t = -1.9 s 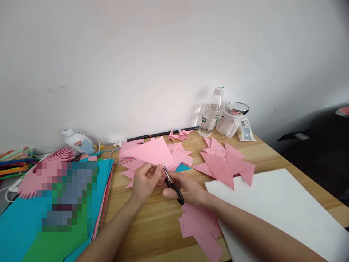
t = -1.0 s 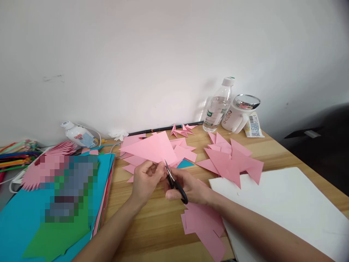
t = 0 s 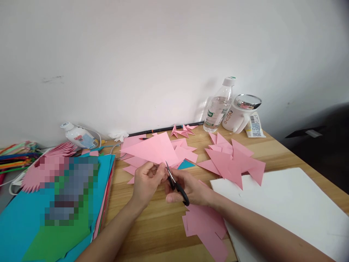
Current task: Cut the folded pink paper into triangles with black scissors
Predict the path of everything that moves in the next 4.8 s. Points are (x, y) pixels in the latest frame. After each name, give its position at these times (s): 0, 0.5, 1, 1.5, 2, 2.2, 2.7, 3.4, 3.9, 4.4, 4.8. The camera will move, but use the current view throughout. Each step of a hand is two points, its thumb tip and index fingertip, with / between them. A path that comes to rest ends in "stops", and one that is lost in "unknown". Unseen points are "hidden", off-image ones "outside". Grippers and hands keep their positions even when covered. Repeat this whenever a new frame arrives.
left hand: (165, 165)/(165, 173) (166, 164)/(165, 173) (166, 165)/(165, 173) (166, 164)/(164, 174) (161, 160)/(163, 174) (162, 161)/(163, 176) (162, 162)/(162, 178) (163, 162)/(163, 177) (163, 162)/(164, 179) (163, 161)/(164, 179) (160, 160)/(160, 178)
right hand: (168, 209)/(171, 187) (169, 210)/(171, 187) (169, 208)/(171, 187) (167, 204)/(167, 188) (166, 200)/(172, 187) (168, 201)/(170, 187) (167, 199)/(168, 187) (167, 200)/(169, 187) (167, 199)/(169, 187) stops

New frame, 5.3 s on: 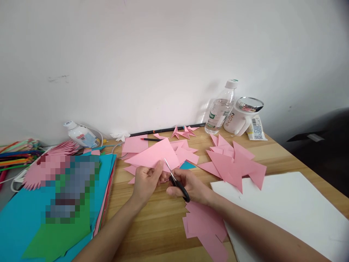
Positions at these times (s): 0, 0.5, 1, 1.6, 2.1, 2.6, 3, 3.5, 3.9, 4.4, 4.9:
folded pink paper: (157, 155) (157, 155) (157, 155) (157, 155) (161, 159) (162, 158) (161, 159) (161, 158) (160, 158) (161, 160) (161, 162)
right hand: (169, 198)/(170, 186) (168, 195)/(169, 187) (167, 194)/(169, 187) (166, 193)/(169, 186) (168, 197)/(168, 188) (168, 194)/(164, 186) (167, 193)/(163, 185) (167, 192)/(165, 186) (168, 190)/(165, 183) (168, 191)/(166, 183) (170, 189)/(166, 176)

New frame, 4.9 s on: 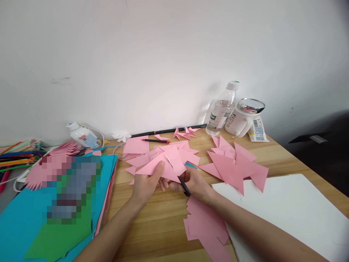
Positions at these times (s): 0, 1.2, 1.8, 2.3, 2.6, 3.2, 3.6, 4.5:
black-handled scissors: (179, 178) (181, 178) (181, 176) (181, 176) (181, 177) (182, 176) (181, 173) (190, 178)
folded pink paper: (162, 164) (162, 164) (163, 165) (164, 166) (164, 166) (164, 166) (163, 164) (147, 151)
pink paper triangle offcut: hidden hidden hidden hidden hidden hidden (185, 160) (173, 162)
left hand: (167, 164)/(167, 183) (166, 163)/(169, 186) (161, 161)/(169, 177) (165, 163)/(169, 181) (165, 163)/(168, 180) (165, 163)/(167, 183) (161, 160)/(164, 179) (149, 153)/(155, 163)
right hand: (171, 191)/(167, 178) (170, 186)/(170, 180) (171, 187)/(170, 177) (170, 185)/(171, 178) (169, 187)/(175, 182) (169, 186)/(181, 187) (171, 180)/(179, 175) (180, 181)/(178, 161)

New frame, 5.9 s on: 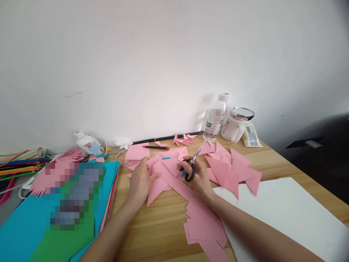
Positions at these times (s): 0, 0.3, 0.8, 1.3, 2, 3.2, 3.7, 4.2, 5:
black-handled scissors: (191, 164) (186, 168) (186, 169) (191, 166) (176, 180) stops
folded pink paper: (165, 173) (166, 173) (156, 158) (175, 161) (156, 148) (164, 154) stops
left hand: (158, 173)/(151, 160) (157, 172)/(149, 158) (148, 159)/(137, 150) (172, 171)/(174, 178) (153, 159)/(158, 164) (160, 165)/(156, 178) stops
right hand: (183, 163)/(185, 160) (177, 168)/(178, 164) (176, 172)/(179, 164) (181, 166)/(184, 164) (170, 190)/(168, 178) (173, 190)/(166, 179) stops

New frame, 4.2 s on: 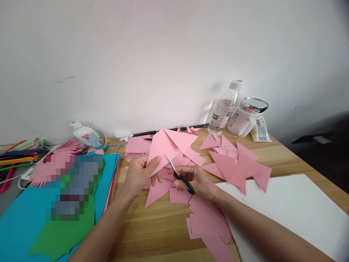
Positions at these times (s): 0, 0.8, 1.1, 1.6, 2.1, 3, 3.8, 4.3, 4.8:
folded pink paper: (166, 148) (166, 148) (168, 149) (168, 149) (166, 151) (168, 155) (168, 155) (169, 160) (169, 160)
left hand: (161, 159)/(157, 173) (162, 160)/(158, 173) (165, 160)/(161, 174) (165, 161)/(160, 173) (163, 159)/(160, 170) (163, 160)/(156, 173) (163, 160)/(160, 172) (168, 164)/(161, 177) (168, 164)/(159, 176)
right hand: (175, 186)/(167, 175) (175, 186)/(167, 174) (175, 186)/(168, 173) (175, 185)/(168, 173) (175, 185)/(169, 175) (175, 191)/(180, 185) (174, 189)/(169, 181) (176, 193)/(181, 183) (175, 191)/(181, 184)

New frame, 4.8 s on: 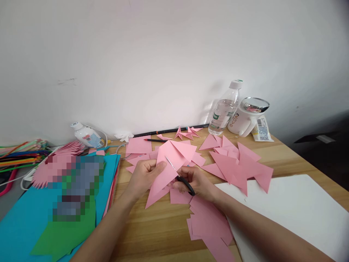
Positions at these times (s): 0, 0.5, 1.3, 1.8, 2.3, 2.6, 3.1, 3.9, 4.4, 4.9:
folded pink paper: (170, 161) (168, 161) (170, 163) (170, 162) (170, 162) (169, 163) (171, 165) stops
left hand: (168, 164)/(159, 177) (162, 160)/(152, 171) (164, 160)/(151, 172) (164, 160)/(152, 172) (164, 160)/(157, 171) (163, 160)/(152, 172) (163, 163)/(151, 174) (163, 161)/(150, 173) stops
right hand: (176, 192)/(181, 184) (175, 192)/(178, 183) (174, 192)/(172, 178) (174, 191)/(174, 179) (174, 190)/(176, 180) (176, 195)/(172, 179) (176, 191)/(180, 178) (176, 191)/(174, 177) (177, 191)/(183, 183) (178, 187)/(187, 183)

